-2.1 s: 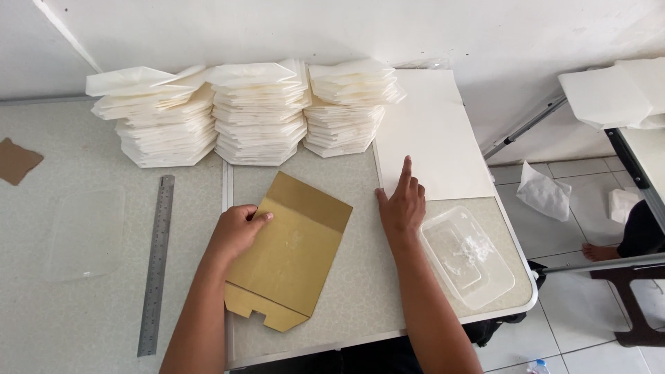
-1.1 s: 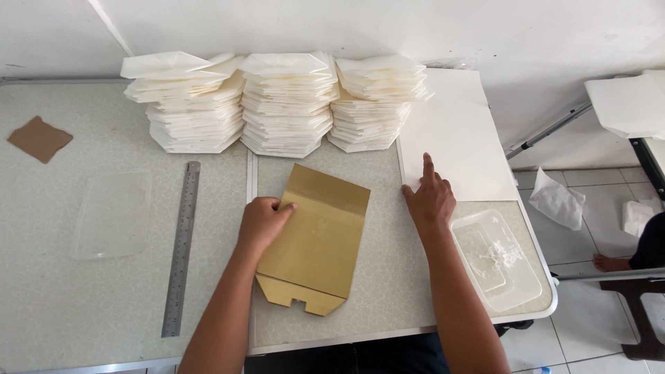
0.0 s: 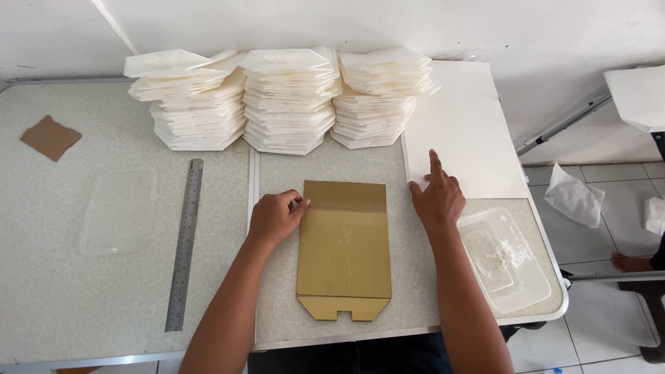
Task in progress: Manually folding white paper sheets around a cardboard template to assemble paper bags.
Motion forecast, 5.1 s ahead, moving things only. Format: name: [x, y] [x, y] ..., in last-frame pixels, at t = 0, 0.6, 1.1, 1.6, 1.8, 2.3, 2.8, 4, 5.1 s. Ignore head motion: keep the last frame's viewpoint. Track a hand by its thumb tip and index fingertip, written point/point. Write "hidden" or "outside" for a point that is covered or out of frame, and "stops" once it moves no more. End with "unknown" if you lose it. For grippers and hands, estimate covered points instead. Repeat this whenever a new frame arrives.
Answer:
clear plastic glue container: [502, 260] [502, 260] [502, 260] [502, 260] [502, 260] [502, 260] [502, 260] [525, 280] [532, 290]
right hand: [414, 185]/[433, 155] [411, 186]/[429, 156] [415, 186]/[430, 157] [413, 184]/[427, 159] [414, 184]/[426, 160] [414, 184]/[425, 161] [415, 189]/[423, 161] [472, 237]/[467, 198] [414, 184]/[430, 154]

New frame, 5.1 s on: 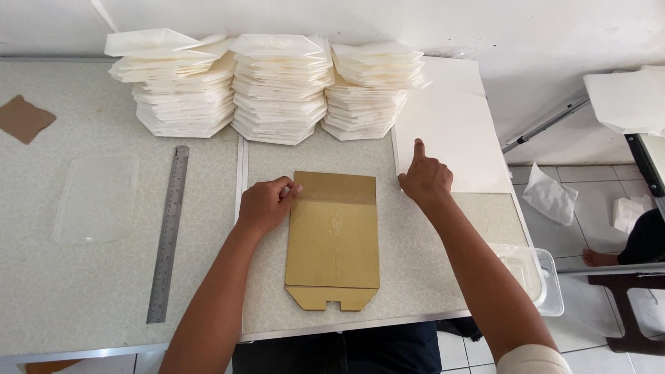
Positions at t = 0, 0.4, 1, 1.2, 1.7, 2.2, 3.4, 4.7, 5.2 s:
left hand: [294, 187]/[294, 194] [295, 187]/[294, 193] [295, 187]/[294, 194] [295, 187]/[294, 194] [295, 189]/[294, 194] [295, 188]/[295, 193] [420, 169]/[422, 179] stops
right hand: [404, 176]/[420, 147] [405, 180]/[418, 150] [401, 177]/[414, 151] [404, 176]/[416, 150] [416, 180]/[411, 155] [423, 182]/[422, 149] stops

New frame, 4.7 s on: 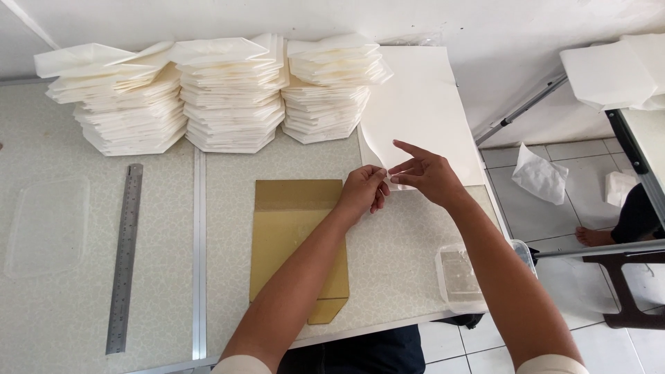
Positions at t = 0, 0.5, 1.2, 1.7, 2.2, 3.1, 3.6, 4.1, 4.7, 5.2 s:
white paper sheet: [419, 114] [419, 114] [419, 115] [419, 114] [418, 116] [477, 173] [355, 204] [292, 215] [285, 235] [297, 233]
left hand: [383, 171]/[389, 177] [384, 171]/[389, 176] [386, 173]/[391, 176] [385, 172]/[391, 178] [386, 174]/[386, 182] [398, 167]/[394, 168] [305, 167]/[287, 177] [281, 180]/[269, 179] [130, 186]/[128, 183] [241, 217]/[244, 210]
right hand: [393, 184]/[394, 143] [392, 183]/[394, 143] [393, 176]/[389, 146] [397, 174]/[397, 140] [425, 150]/[421, 129] [546, 120]/[574, 87] [370, 259]/[439, 143] [375, 186]/[419, 149] [413, 154]/[485, 100] [362, 186]/[400, 156]

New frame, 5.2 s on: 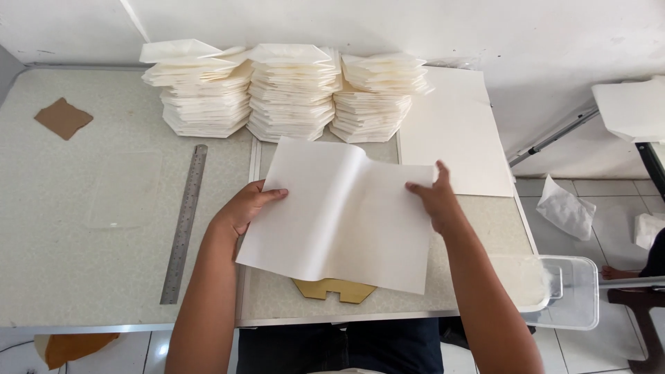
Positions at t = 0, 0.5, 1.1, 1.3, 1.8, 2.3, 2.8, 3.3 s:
gold cardboard template: [334, 288] [334, 288] [337, 279] [336, 280] [439, 190] [424, 182] [344, 214] [337, 217]
white paper sheet: [339, 215] [337, 215] [337, 206] [334, 206] [330, 200] [321, 220] [329, 230] [324, 233]
left hand: [291, 195]/[292, 191] [287, 193]/[290, 191] [280, 190]/[287, 187] [280, 189]/[288, 188] [266, 193]/[268, 192] [272, 204]/[255, 209] [266, 211]/[266, 211] [265, 211]/[261, 212]
right hand: [400, 181]/[436, 159] [391, 191]/[425, 163] [410, 184]/[433, 164] [411, 179]/[414, 163] [489, 184]/[547, 145] [508, 163]/[566, 123] [376, 192]/[400, 154] [431, 247]/[451, 233]

